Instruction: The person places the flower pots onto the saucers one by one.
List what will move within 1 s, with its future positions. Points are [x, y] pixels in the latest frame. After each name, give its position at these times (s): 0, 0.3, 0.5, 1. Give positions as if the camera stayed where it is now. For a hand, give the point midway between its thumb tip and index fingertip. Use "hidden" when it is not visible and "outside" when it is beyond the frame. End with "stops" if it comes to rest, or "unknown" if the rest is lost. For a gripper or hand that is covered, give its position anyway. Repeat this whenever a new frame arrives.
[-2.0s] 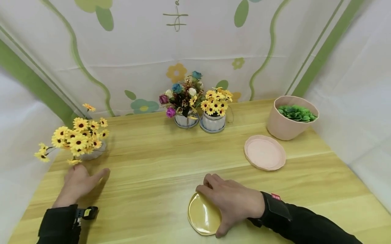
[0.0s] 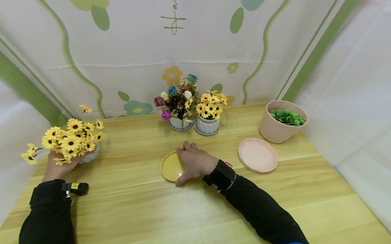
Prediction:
white pot of sprawling yellow daisies: [78, 144] [82, 144] [88, 144] [102, 144]
left hand: [71, 144] [76, 145] [83, 144] [96, 147]

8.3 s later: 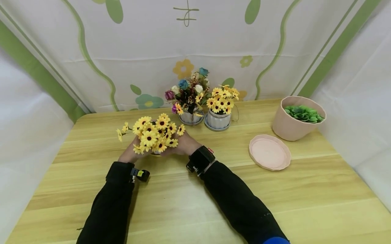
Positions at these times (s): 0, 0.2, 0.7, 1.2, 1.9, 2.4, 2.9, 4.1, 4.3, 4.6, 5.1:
white pot of sprawling yellow daisies: [156, 137] [156, 134] [154, 129] [153, 123] [153, 118] stops
left hand: [151, 136] [151, 134] [154, 128] [153, 123] [154, 119] [153, 118] [152, 119] [151, 161] [164, 162] [193, 161] [234, 152]
right hand: [157, 143] [157, 141] [156, 137] [156, 135] [157, 134] [156, 133] [157, 129] [222, 131] [253, 121] [291, 105] [311, 105]

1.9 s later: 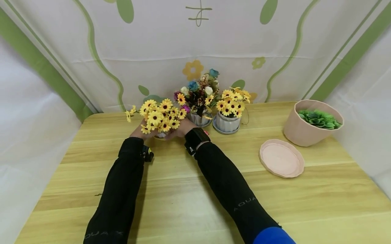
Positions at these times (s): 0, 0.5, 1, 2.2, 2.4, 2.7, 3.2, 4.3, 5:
left hand: [162, 120] [161, 120] [160, 121] [159, 165] [172, 166] [202, 165] [245, 158] [280, 160] [276, 160]
right hand: [165, 137] [164, 135] [165, 131] [234, 136] [267, 126] [308, 110] [328, 110] [324, 112] [324, 112]

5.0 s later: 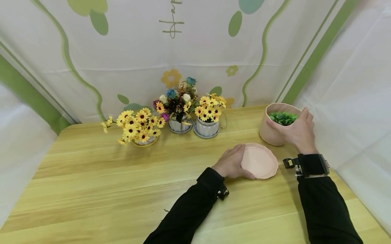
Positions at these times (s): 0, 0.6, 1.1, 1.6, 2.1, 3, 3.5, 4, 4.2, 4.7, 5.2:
pink saucer: [258, 161] [244, 170] [225, 179] [203, 188] [182, 184] hidden hidden [182, 184] hidden hidden hidden
pink pot with green plant: [282, 125] [281, 125] [281, 125] [282, 126] [282, 125] [280, 126] [275, 126] [265, 128] [261, 129] [249, 132] [240, 137]
left hand: [252, 160] [238, 170] [218, 180] [196, 187] [173, 183] unknown
right hand: [291, 114] [291, 113] [291, 114] [291, 114] [292, 114] [289, 114] [284, 115] [274, 117] [269, 118] [254, 123] [246, 127]

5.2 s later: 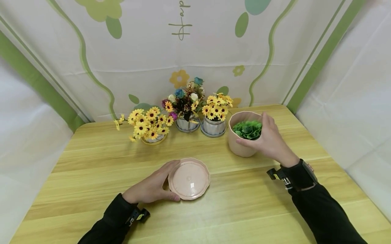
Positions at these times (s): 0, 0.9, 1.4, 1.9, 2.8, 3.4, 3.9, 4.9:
pink pot with green plant: [246, 134] [235, 141] [228, 145] [222, 149] [222, 148] [221, 145] [212, 146] [185, 168]

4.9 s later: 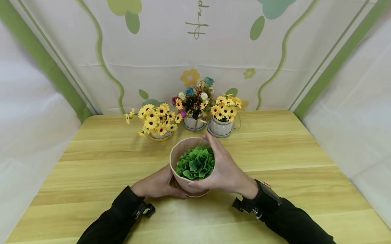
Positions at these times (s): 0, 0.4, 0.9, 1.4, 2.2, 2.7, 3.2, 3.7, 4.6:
pink saucer: [194, 181] [194, 181] [196, 181] [197, 180] [219, 174] [231, 169] [237, 163] [238, 155] [240, 145]
pink pot with green plant: [194, 165] [193, 165] [196, 165] [198, 165] [222, 159] [235, 155] [242, 150] [244, 142] [244, 130]
left hand: [189, 176] [189, 175] [185, 167] [190, 165] [215, 159] [227, 154] [234, 146] [234, 138] [233, 126]
right hand: [197, 157] [198, 159] [204, 161] [205, 165] [229, 160] [242, 155] [251, 150] [251, 142] [252, 127]

